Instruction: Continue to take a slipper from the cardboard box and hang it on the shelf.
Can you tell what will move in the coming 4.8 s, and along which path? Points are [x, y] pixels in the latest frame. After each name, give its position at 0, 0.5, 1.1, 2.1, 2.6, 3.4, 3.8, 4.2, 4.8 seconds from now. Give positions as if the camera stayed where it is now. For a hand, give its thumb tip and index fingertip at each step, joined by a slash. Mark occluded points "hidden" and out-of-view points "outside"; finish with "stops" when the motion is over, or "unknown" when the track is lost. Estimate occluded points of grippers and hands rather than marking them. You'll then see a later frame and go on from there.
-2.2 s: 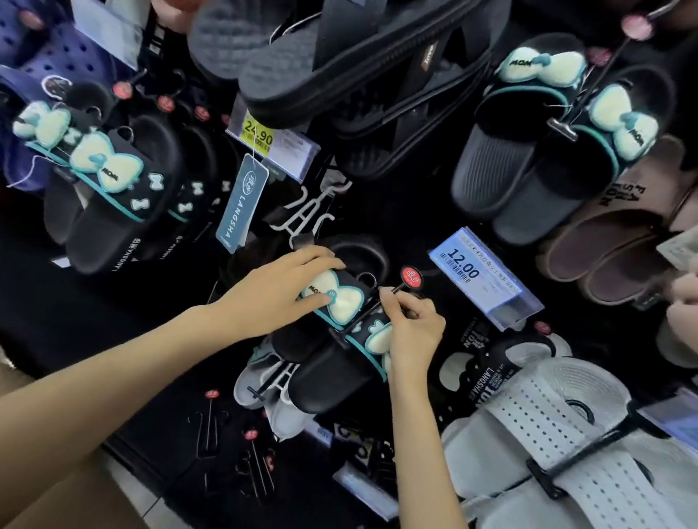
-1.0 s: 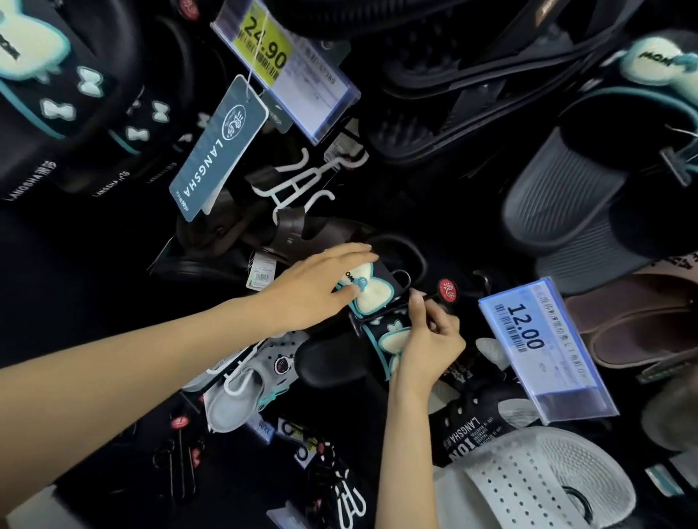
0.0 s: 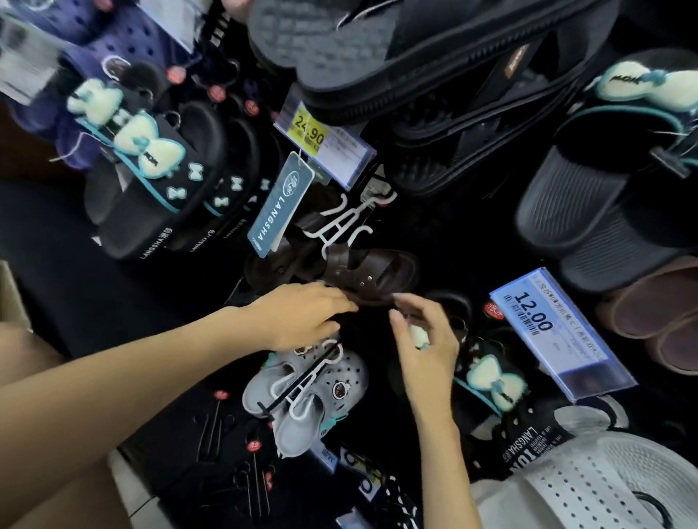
left hand: [340, 320]/[363, 299] [132, 275]/[161, 265] outside outside outside outside outside outside outside
right hand: [394, 313]/[395, 298] [202, 318]/[197, 309] outside outside outside outside outside outside outside

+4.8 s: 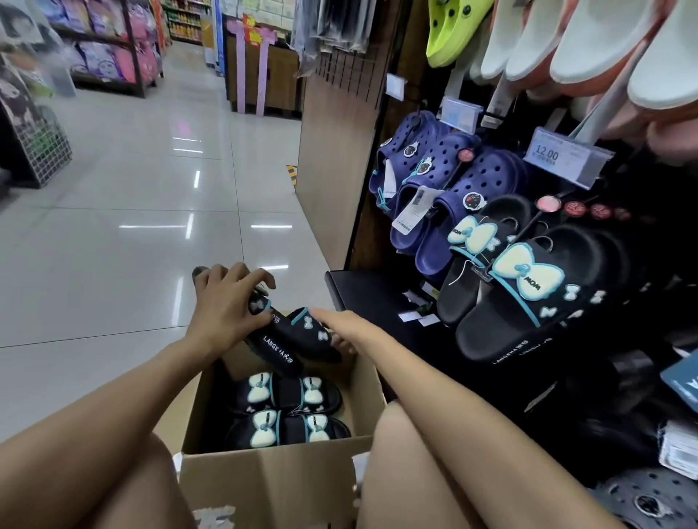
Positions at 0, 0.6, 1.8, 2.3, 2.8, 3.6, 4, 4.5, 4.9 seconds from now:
pair of black slippers with white bows: [278, 330] [285, 306] [324, 293] [318, 302] [309, 306] [285, 321] [293, 341] [298, 349] [304, 346]
left hand: [269, 312]/[271, 287] [285, 308]/[295, 285] [308, 299]/[299, 302] [305, 292]/[278, 291] [290, 300]/[262, 289] [258, 292]/[228, 290] [275, 328]/[258, 306] [303, 321]/[287, 312] [310, 329]/[310, 303]
right hand: [309, 307]/[317, 327] [308, 316]/[313, 332] [335, 302]/[381, 285] [333, 297]/[368, 300] [328, 311]/[367, 303] [335, 320]/[373, 311] [318, 349]/[337, 319] [315, 328]/[311, 326] [317, 330]/[311, 320]

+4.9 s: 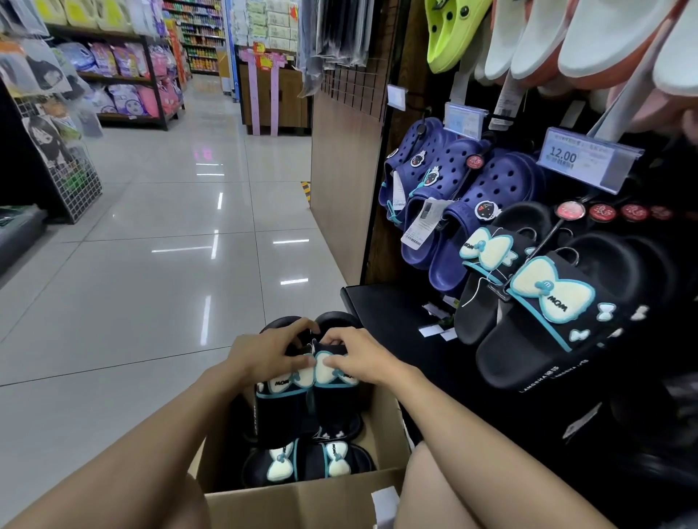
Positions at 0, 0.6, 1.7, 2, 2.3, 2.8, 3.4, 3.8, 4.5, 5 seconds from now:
pair of black slippers with white bows: [308, 382] [301, 380] [413, 399] [427, 448] [433, 453] [433, 457] [424, 446] [406, 416] [331, 352] [267, 333]
black plastic hanger with red label: hidden hidden hidden outside outside outside outside [505, 483] [405, 363] [307, 295]
left hand: [317, 359]/[317, 330] [323, 343]/[308, 328] [432, 372]/[409, 377] [441, 424]/[430, 431] [444, 429]/[436, 433] [441, 428]/[437, 430] [431, 419]/[426, 423] [418, 382]/[413, 389] [335, 311]/[330, 314] [258, 292]/[259, 297]
right hand: [325, 359]/[319, 348] [344, 338]/[343, 330] [455, 467]/[453, 469] outside outside outside outside [503, 518]/[511, 517] [409, 401]/[417, 398] [319, 333]/[323, 328]

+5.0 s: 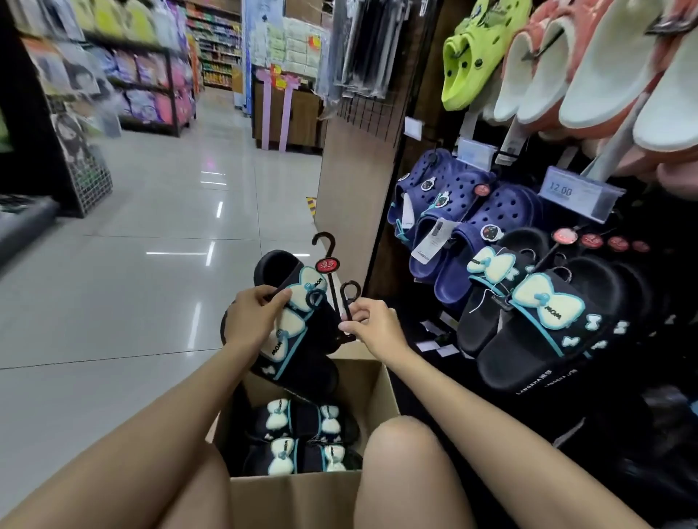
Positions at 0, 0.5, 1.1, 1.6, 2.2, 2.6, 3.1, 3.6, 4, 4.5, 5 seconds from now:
pair of black slippers with white bows: [292, 325] [273, 326] [303, 331] [313, 330] [312, 353] [301, 359] [302, 374] [311, 374] [314, 373] [320, 361] [316, 365]
black plastic hanger with red label: [333, 292] [321, 309] [314, 322] [322, 320] [307, 327] [306, 330] [311, 351] [308, 346] [310, 346] [311, 352] [310, 341]
left hand: [289, 287]/[287, 292] [255, 280]/[256, 287] [290, 293]/[290, 298] [309, 314]/[296, 296] [320, 308]/[311, 308] [315, 313]/[305, 321] [323, 337]/[316, 339] [316, 326]/[310, 319] [319, 324]/[297, 321] [317, 337]/[299, 339] [319, 321]/[303, 324]
right hand: [338, 330]/[344, 324] [328, 344]/[331, 339] [332, 349]/[331, 347] [342, 345]/[344, 343] [333, 348]/[335, 341] [343, 327]/[347, 320] [330, 364]/[332, 334] [333, 365]/[339, 339] [333, 348]/[346, 331] [337, 332]/[349, 316] [328, 339]/[334, 322]

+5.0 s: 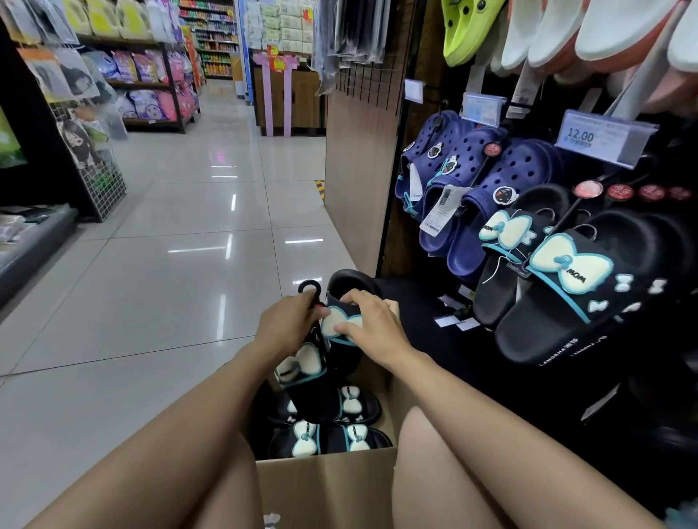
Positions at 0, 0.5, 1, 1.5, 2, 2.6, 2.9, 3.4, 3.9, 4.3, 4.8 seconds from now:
pair of black slippers with white bows: [325, 349] [312, 361] [312, 365] [323, 351] [348, 364] [462, 378] [525, 450] outside outside outside hidden
black plastic hanger with red label: [316, 325] [310, 328] [311, 329] [337, 307] [357, 313] [482, 334] [557, 400] outside outside hidden hidden
left hand: [325, 304]/[309, 309] [324, 303]/[302, 314] [325, 302]/[301, 314] [336, 291]/[333, 294] [359, 288]/[357, 277] [452, 323]/[443, 328] [517, 380]/[502, 381] [682, 489]/[681, 501] outside outside outside
right hand: [335, 322]/[341, 304] [343, 314]/[334, 314] [336, 337]/[330, 335] [336, 315]/[337, 312] [349, 303]/[356, 309] [466, 320]/[478, 331] [530, 381]/[538, 389] outside outside outside unknown

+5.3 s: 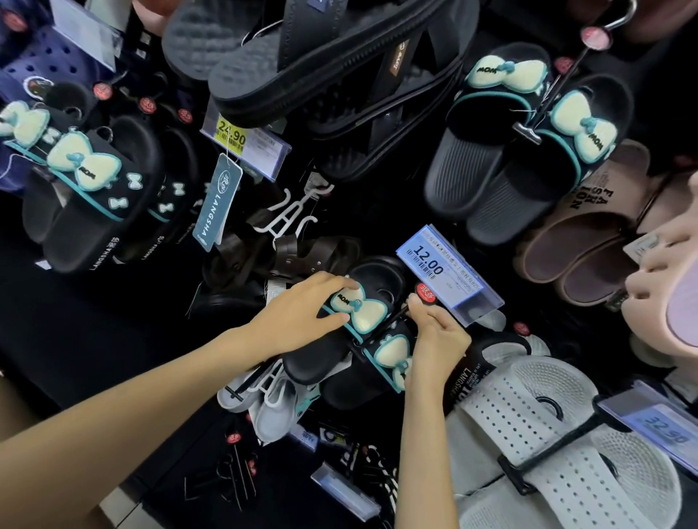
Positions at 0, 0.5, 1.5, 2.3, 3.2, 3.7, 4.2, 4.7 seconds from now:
pair of black slippers with white bows: [362, 338] [364, 330] [368, 311] [390, 321] hidden hidden hidden hidden
black plastic hanger with red label: [406, 313] [402, 304] [397, 292] [402, 296] hidden hidden hidden hidden
left hand: [348, 315]/[359, 282] [350, 307]/[361, 272] [343, 312]/[353, 278] [254, 315]/[269, 299] outside outside outside outside
right hand: [411, 298]/[412, 305] [413, 291]/[418, 295] [404, 274]/[420, 289] [301, 297]/[299, 288] outside outside outside outside

